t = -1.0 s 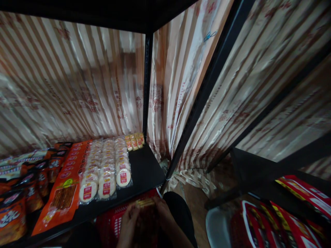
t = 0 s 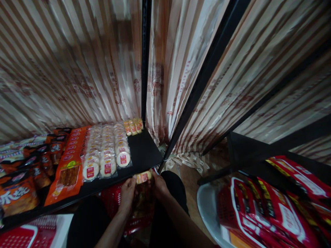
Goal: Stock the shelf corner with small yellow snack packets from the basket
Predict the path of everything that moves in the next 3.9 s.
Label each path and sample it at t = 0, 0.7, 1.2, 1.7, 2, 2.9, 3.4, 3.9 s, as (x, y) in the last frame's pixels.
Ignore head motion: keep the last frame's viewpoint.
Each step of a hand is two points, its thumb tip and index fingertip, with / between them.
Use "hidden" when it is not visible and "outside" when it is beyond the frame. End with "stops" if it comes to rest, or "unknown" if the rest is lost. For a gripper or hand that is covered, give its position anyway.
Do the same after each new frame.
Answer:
small yellow snack packet: (144, 177) (144, 177) (142, 176) (142, 173) (143, 170) (142, 157) (142, 152) (142, 149)
left hand: (135, 175)/(137, 185) (136, 171)/(135, 182) (136, 169)/(134, 179) (138, 164)/(136, 174) (140, 162)/(137, 171) (141, 159)/(140, 157) (140, 157)/(139, 152) (141, 155)/(139, 148)
right hand: (151, 169)/(149, 176) (150, 174)/(147, 170) (150, 171)/(145, 170) (143, 178)/(143, 171) (143, 177)/(144, 168) (144, 164)/(145, 157) (145, 160)/(144, 152) (145, 156)/(146, 148)

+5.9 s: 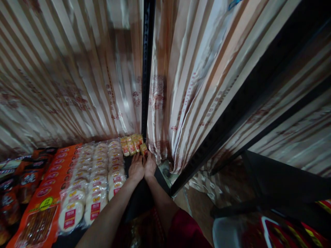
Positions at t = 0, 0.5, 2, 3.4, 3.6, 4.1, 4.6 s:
right hand: (146, 157)/(145, 153) (144, 154)/(145, 152) (145, 152)/(142, 147) stops

